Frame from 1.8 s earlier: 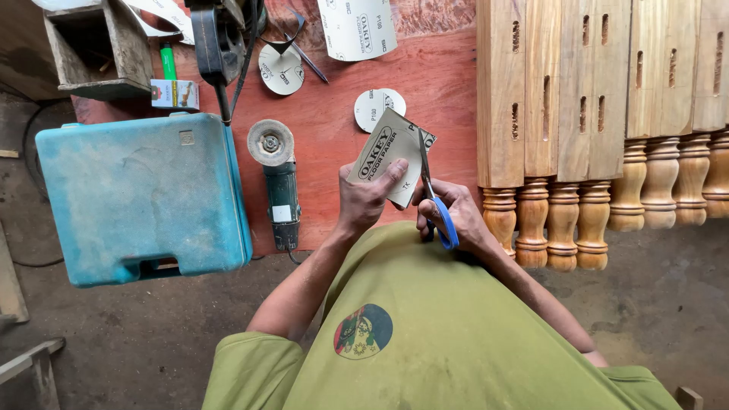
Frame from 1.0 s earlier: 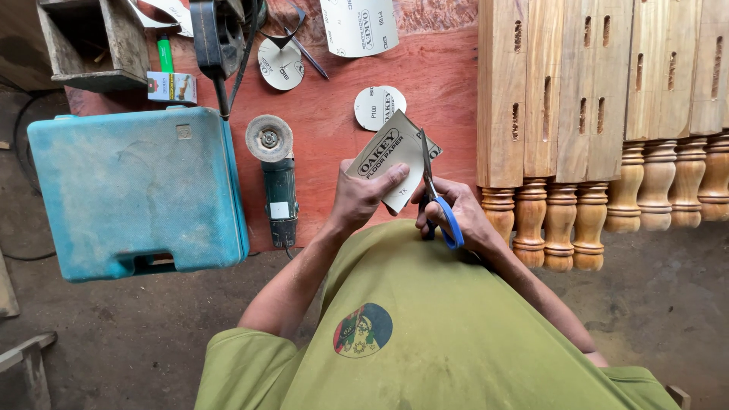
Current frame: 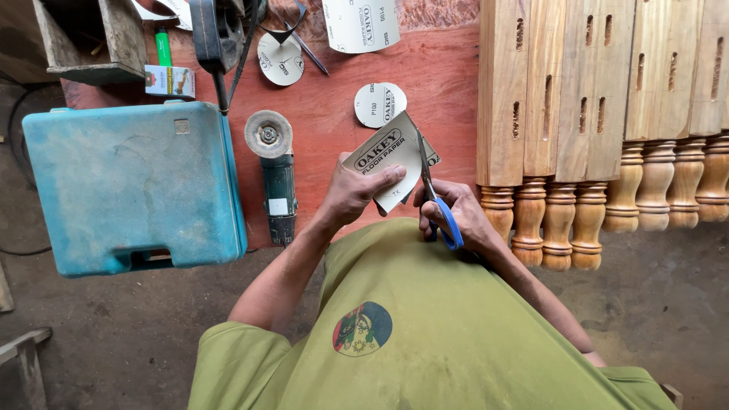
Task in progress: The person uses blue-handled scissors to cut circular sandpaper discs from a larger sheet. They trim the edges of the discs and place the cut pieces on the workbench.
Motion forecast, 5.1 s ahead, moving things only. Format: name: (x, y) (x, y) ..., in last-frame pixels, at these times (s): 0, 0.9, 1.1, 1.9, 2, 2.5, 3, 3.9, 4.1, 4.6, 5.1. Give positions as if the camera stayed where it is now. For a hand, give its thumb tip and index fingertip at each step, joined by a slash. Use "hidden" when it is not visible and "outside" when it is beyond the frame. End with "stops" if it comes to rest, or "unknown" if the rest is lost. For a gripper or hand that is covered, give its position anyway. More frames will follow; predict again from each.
blue-handled scissors: (432, 195) (431, 195) (429, 194) (428, 191) (428, 186) (416, 173) stops
Oakey sandpaper piece: (388, 159) (385, 164) (383, 164) (381, 163) (382, 153) (375, 135) (378, 139) (375, 143) (375, 142) (373, 143) (372, 137)
left hand: (406, 169)/(397, 178) (402, 177)/(394, 178) (401, 171)/(394, 171) (391, 173)/(386, 166) (387, 150)/(382, 157) (387, 133)/(383, 156) (389, 133)/(389, 153) (385, 139)/(382, 159) (384, 139)/(381, 160) (381, 140)/(379, 162) (380, 136)/(375, 160)
right hand: (419, 207)/(414, 207) (422, 208)/(413, 203) (416, 208)/(414, 208) (417, 206)/(415, 206) (418, 195)/(410, 200) (405, 177)/(397, 186) (408, 180)/(398, 186) (407, 185)/(398, 191) (405, 184)/(398, 191) (402, 188)/(400, 196) (413, 185)/(397, 186)

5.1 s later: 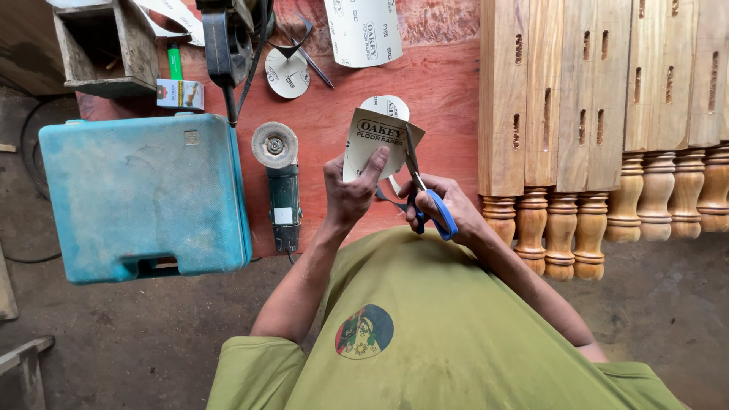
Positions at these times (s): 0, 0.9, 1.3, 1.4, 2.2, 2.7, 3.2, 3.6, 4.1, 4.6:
Oakey sandpaper piece: (377, 146) (381, 150) (380, 150) (380, 149) (377, 149) (377, 154) (378, 159) (379, 163) (379, 168) (380, 160)
left hand: (384, 146)/(379, 169) (393, 152)/(388, 175) (392, 153)/(385, 175) (391, 153)/(384, 175) (390, 153)/(381, 173) (390, 160)/(382, 176) (389, 167)/(381, 181) (389, 172)/(382, 183) (390, 176)/(383, 186) (388, 162)/(379, 176)
right hand: (417, 193)/(400, 194) (414, 198)/(405, 196) (411, 199)/(407, 201) (411, 199)/(407, 203) (410, 204)/(407, 205) (410, 203)/(408, 210) (411, 203)/(409, 210) (414, 206)/(411, 210) (416, 210)/(412, 210) (414, 203)/(413, 208)

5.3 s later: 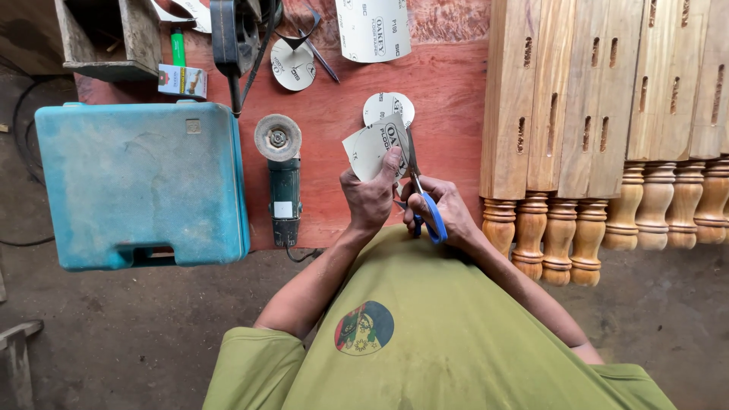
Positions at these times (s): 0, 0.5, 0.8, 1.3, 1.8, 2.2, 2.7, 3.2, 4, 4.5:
Oakey sandpaper piece: (377, 150) (376, 151) (376, 155) (377, 157) (379, 159) (379, 163) (379, 164) stops
left hand: (402, 145)/(400, 163) (403, 147)/(400, 164) (402, 153)/(400, 171) (402, 157)/(397, 175) (403, 159)/(396, 179) (403, 161)/(395, 181) (401, 166)/(391, 187) (402, 170)/(388, 189) (400, 173)/(385, 192) (398, 180)/(385, 194)
right hand: (405, 197)/(400, 201) (407, 200)/(402, 202) (406, 200)/(404, 206) (409, 204)/(404, 207) (408, 204)/(404, 206) (407, 205)/(404, 208) (407, 206)/(407, 210) stops

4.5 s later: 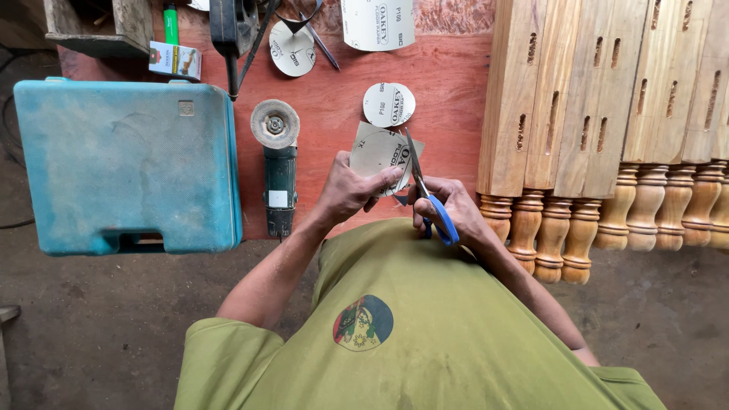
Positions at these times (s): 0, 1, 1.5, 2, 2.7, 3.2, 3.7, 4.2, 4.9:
Oakey sandpaper piece: (383, 159) (385, 164) (385, 166) (384, 168) (383, 168) (379, 138) (380, 142) stops
left hand: (401, 170)/(387, 185) (398, 180)/(386, 188) (399, 183)/(386, 189) (398, 188)/(386, 190) (397, 191)/(384, 194) (388, 139)/(385, 144) (396, 139)/(391, 150) (396, 140)/(393, 151) (400, 143)/(394, 160)
right hand: (412, 202)/(411, 205) (416, 208)/(413, 207) (416, 211)/(413, 209) (418, 217)/(412, 209) (413, 210)/(413, 210) (401, 181)/(400, 187) (405, 190)/(401, 194) stops

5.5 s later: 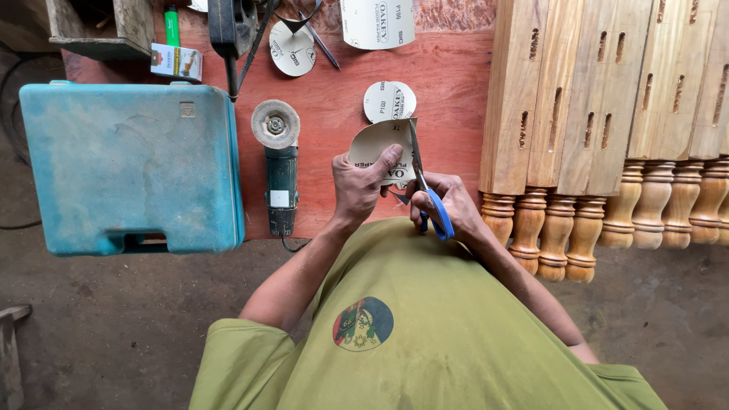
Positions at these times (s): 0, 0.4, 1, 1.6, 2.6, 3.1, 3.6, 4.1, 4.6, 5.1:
Oakey sandpaper piece: (382, 153) (382, 154) (381, 157) (381, 159) (380, 162) (380, 164) (380, 165) (379, 168) stops
left hand: (401, 149)/(392, 168) (401, 151)/(390, 168) (399, 157)/(385, 171) (400, 161)/(384, 174) (397, 169)/(384, 176) (397, 172)/(383, 178) (395, 175)/(381, 180) (394, 181)/(380, 184) (393, 184)/(379, 184) (394, 188)/(379, 186)
right hand: (409, 196)/(407, 202) (412, 197)/(406, 199) (408, 198)/(406, 202) (407, 197)/(407, 201) (409, 201)/(414, 208) (409, 202)/(416, 210) (409, 205)/(414, 209) (409, 207)/(411, 210) (414, 209)/(410, 208) (413, 213)/(411, 208)

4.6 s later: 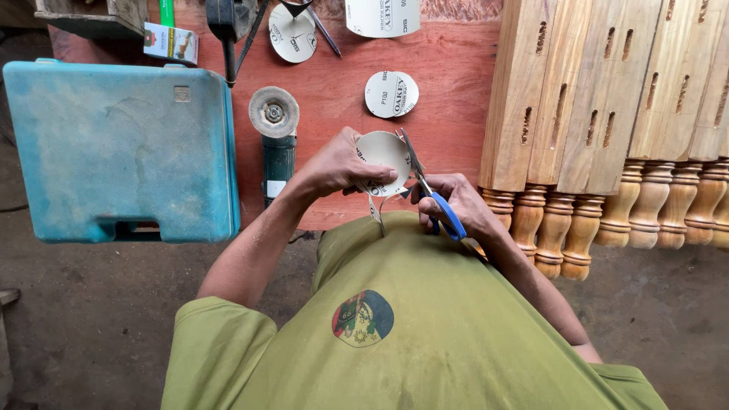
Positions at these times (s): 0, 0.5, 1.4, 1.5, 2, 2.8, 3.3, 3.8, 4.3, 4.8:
blue-handled scissors: (426, 188) (426, 189) (452, 163) (451, 161) (426, 160) (469, 116) (452, 81) (460, 70) (448, 67) (451, 72)
Oakey sandpaper piece: (380, 163) (381, 165) (383, 91) (377, 98) (371, 95) (371, 95) (371, 95) (371, 95) (371, 95) (372, 84)
bunch of sandpaper offcuts: (402, 194) (402, 194) (402, 194) (402, 194) (401, 170) (276, 9) (294, 45) stops
left hand: (394, 177)/(380, 177) (394, 181)/(379, 180) (389, 105)/(364, 85) (387, 103)/(349, 75) (401, 199)/(384, 142) (303, 51)/(291, 32) (359, 77)/(350, 68) (372, 185)/(364, 162) (334, 52)/outside (360, 73)/(360, 72)
right hand: (414, 204)/(410, 203) (413, 207)/(411, 202) (426, 174)/(445, 166) (419, 177)/(442, 165) (406, 172)/(413, 162) (460, 128)/(469, 112) (445, 96)/(455, 84) (388, 96)/(405, 57) (423, 95)/(436, 76) (442, 92)/(451, 75)

